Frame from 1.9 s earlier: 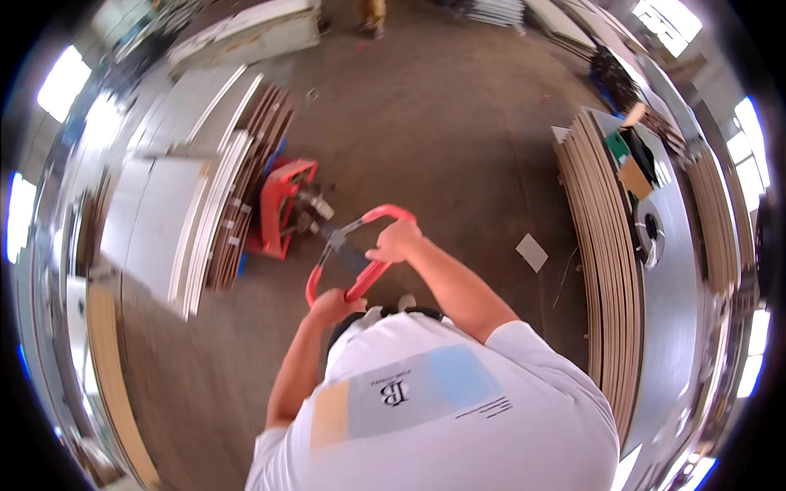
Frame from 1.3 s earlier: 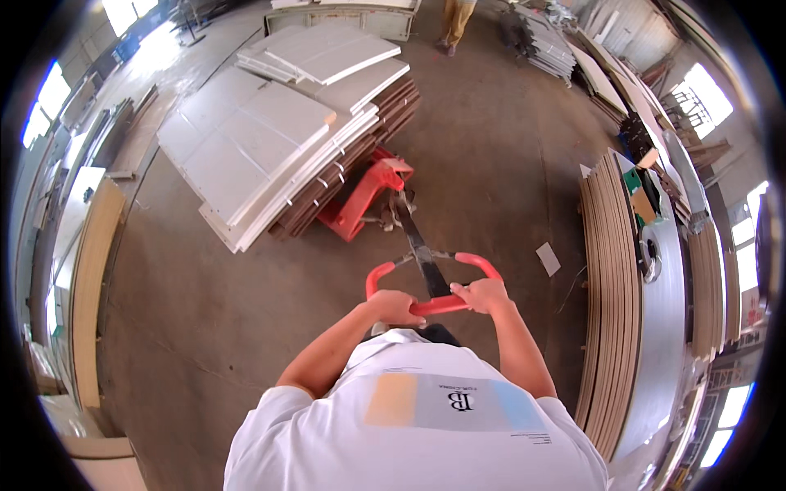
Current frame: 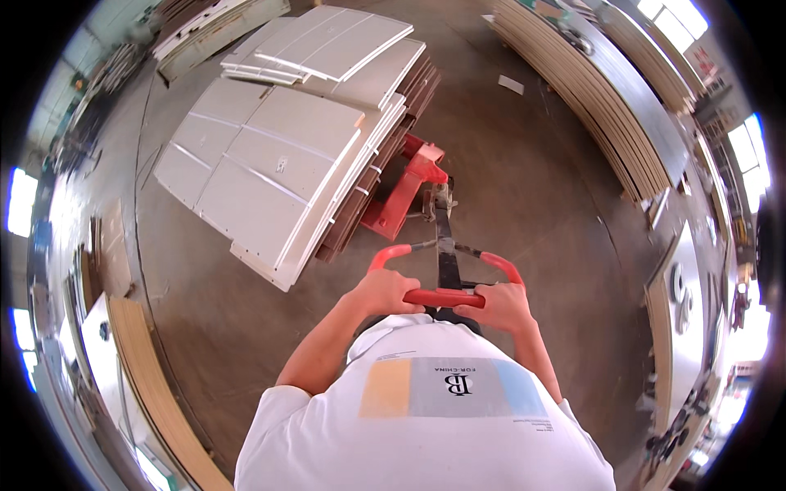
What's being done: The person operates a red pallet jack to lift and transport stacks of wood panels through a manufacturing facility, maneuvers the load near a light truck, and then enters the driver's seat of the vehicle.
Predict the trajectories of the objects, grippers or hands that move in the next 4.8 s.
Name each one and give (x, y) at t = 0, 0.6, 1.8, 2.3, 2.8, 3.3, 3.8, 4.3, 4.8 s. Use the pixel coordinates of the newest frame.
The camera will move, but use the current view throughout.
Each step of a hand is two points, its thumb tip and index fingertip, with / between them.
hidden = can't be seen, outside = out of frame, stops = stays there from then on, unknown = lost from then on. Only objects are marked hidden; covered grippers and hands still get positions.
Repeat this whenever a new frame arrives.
red pallet jack: (418, 178) (553, 334) (585, 408) (587, 430) (585, 431) (597, 412) (602, 400) (595, 407) (576, 412)
stack of white and brown panels on a blue pallet: (301, 135) (462, 319) (553, 403) (569, 416) (566, 407) (582, 377) (587, 363) (584, 370) (570, 374)
left hand: (426, 311)/(411, 302) (508, 441)/(499, 430) (556, 448)/(553, 440) (581, 445)/(575, 445) (597, 453)/(605, 450) (608, 449)/(609, 450) (610, 446)/(607, 450) (601, 445)/(596, 451) (561, 462)/(566, 459)
right hand: (464, 311)/(487, 307) (538, 439)/(550, 426) (584, 448)/(589, 439) (614, 422)/(622, 418) (630, 364)/(633, 369) (632, 368)/(638, 370) (632, 370)/(639, 370) (616, 370)/(623, 369) (579, 365)/(589, 365)

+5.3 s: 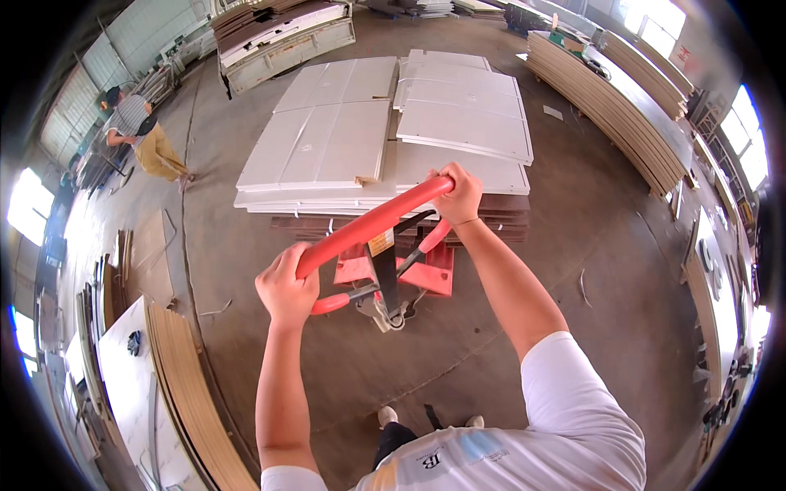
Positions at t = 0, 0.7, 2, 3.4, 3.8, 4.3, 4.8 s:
red pallet jack: (393, 270) (343, 210) (198, 114) (399, 0) outside (476, 39) outside
stack of white and brown panels on a blue pallet: (393, 137) (377, 117) (271, 64) (441, 2) outside (479, 21) outside
left hand: (309, 259)/(309, 247) (292, 153)/(290, 146) (197, 79)/(193, 83) outside outside (413, 3)/(409, 3) outside
right hand: (432, 172)/(445, 180) (397, 121)/(407, 127) (214, 77)/(215, 74) outside outside (459, 4)/(462, 4) outside

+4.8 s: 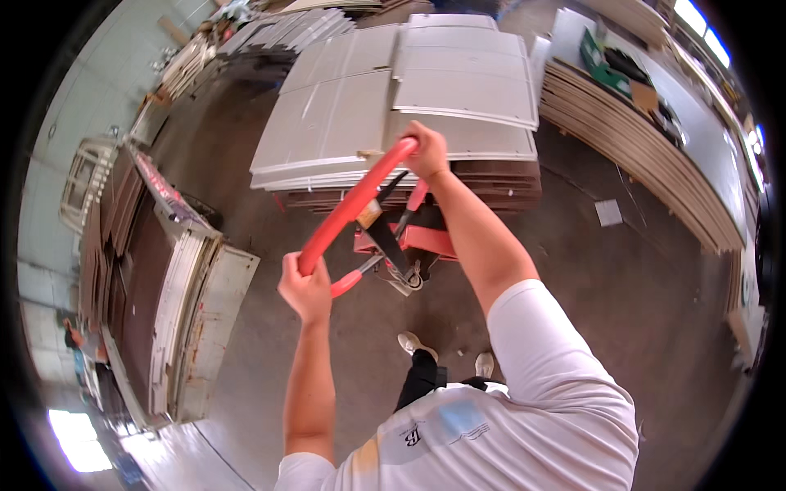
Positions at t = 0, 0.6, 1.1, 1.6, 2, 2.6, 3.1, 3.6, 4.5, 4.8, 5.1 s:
red pallet jack: (403, 243) (284, 178) (255, 135) (197, 153) (192, 173) (198, 176) (179, 178) (167, 207) (150, 359) (163, 421) (193, 471)
stack of white and brown panels on a blue pallet: (395, 110) (293, 81) (269, 60) (203, 98) (194, 126) (201, 114) (378, 88) stops
left hand: (320, 255)/(312, 260) (230, 174)/(224, 175) (214, 125)/(210, 127) (181, 170)/(177, 175) (173, 232)/(168, 234) (175, 232)/(170, 232) (160, 247)/(159, 240) (155, 267)/(160, 272) (176, 421)/(177, 414) (219, 485)/(220, 479) outside
right hand: (397, 151)/(412, 145) (306, 100)/(316, 99) (278, 73)/(285, 72) (220, 164)/(227, 149) (191, 255)/(201, 243) (194, 251)/(200, 246) (180, 255)/(186, 250) (177, 284)/(183, 281) (167, 405)/(173, 391) (183, 451)/(187, 441) (197, 476)/(195, 468)

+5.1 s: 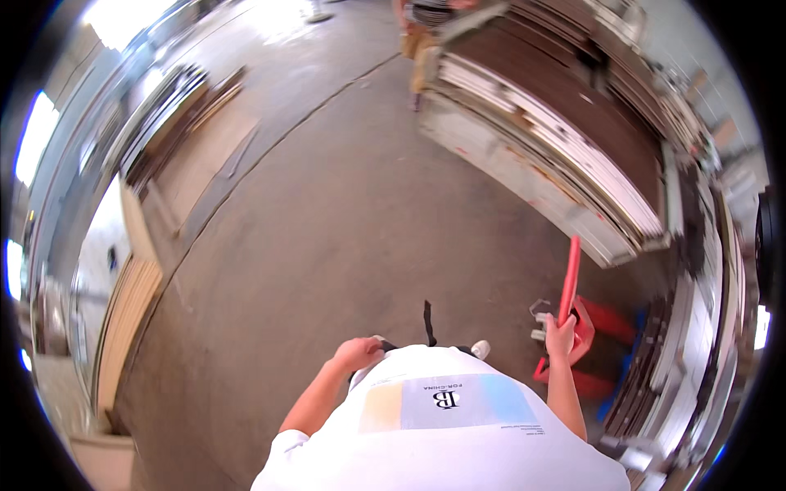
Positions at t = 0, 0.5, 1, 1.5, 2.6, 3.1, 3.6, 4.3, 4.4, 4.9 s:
red pallet jack: (577, 334) (466, 259) (368, 178) (319, 143) (243, 71) (242, 59) (251, 40) outside stops
left hand: (387, 356)/(385, 351) (269, 268)/(272, 271) (203, 214)/(205, 218) (190, 150)/(191, 154) (224, 71)/(224, 73) (251, 47)/(251, 49) (272, 39)/(273, 40) (303, 22)/(303, 24) (302, 23)/(301, 24) (318, 11)/(316, 13)
right hand: (553, 320)/(566, 321) (452, 263)/(452, 272) (340, 207)/(338, 214) (280, 165)/(287, 190) (236, 69)/(235, 76) (221, 59)/(219, 63) (219, 43)/(218, 45) (230, 59)/(224, 63) (237, 61)/(232, 65) (332, 16)/(333, 20)

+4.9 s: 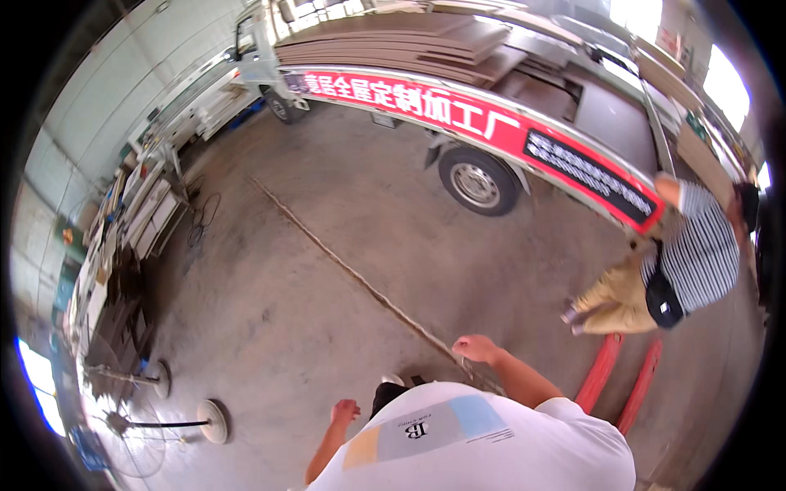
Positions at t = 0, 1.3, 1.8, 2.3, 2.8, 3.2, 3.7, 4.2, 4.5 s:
left hand: (356, 398)/(361, 401) (246, 212)/(254, 213) (245, 188)/(249, 190) (238, 158)/(241, 162) (247, 104)/(250, 103) (263, 54)/(268, 57) (272, 50)/(277, 52) stops
right hand: (456, 350)/(459, 347) (306, 189)/(313, 193) (279, 164)/(281, 167) (265, 132)/(267, 139) (272, 120)/(275, 125) (255, 119)/(257, 126) (254, 128)/(256, 133) (253, 141)/(252, 142) (255, 144)/(258, 147)

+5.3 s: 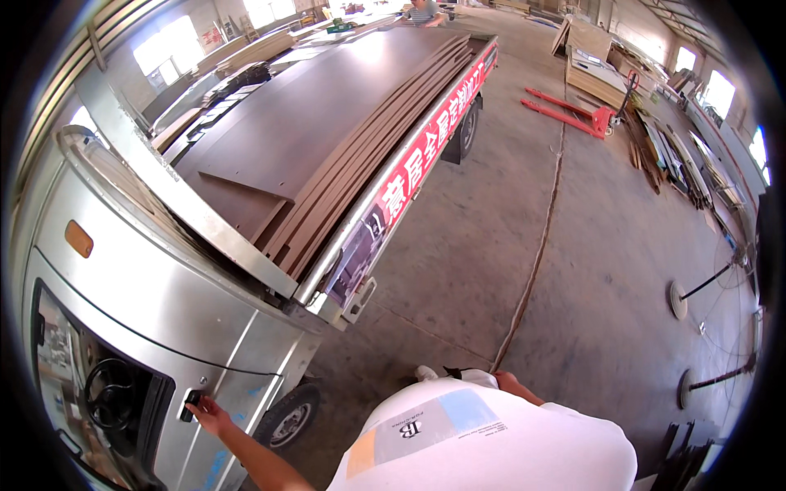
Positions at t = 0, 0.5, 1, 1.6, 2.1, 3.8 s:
silver truck door: (163, 423) (163, 423) (170, 432) outside outside hidden
left hand: (185, 405)/(192, 396) (183, 402)/(191, 393) (192, 413)/(203, 410) outside outside unknown
right hand: (491, 377)/(487, 379) (491, 380)/(488, 380) (494, 379)/(490, 377) (426, 372)/(429, 370) (394, 396)/(398, 390) (183, 307)/(177, 301)

